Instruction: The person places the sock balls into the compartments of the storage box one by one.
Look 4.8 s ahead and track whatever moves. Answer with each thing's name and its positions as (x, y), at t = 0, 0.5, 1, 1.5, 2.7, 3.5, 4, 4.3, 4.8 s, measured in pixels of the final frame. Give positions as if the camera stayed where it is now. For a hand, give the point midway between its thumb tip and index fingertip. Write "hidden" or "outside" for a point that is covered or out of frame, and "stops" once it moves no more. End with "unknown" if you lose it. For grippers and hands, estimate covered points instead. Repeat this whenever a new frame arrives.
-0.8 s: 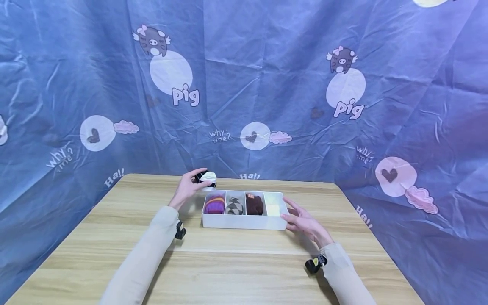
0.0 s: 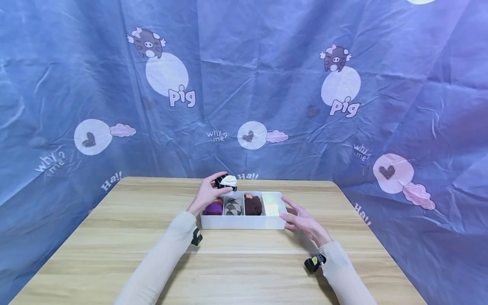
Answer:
black and white sock ball: (226, 183) (238, 187) (247, 189) (257, 193) (272, 199) (273, 204) (271, 208) stops
left hand: (232, 182) (244, 185) (254, 188) (263, 190) (279, 199) (279, 202) (279, 204) (278, 201) (266, 199)

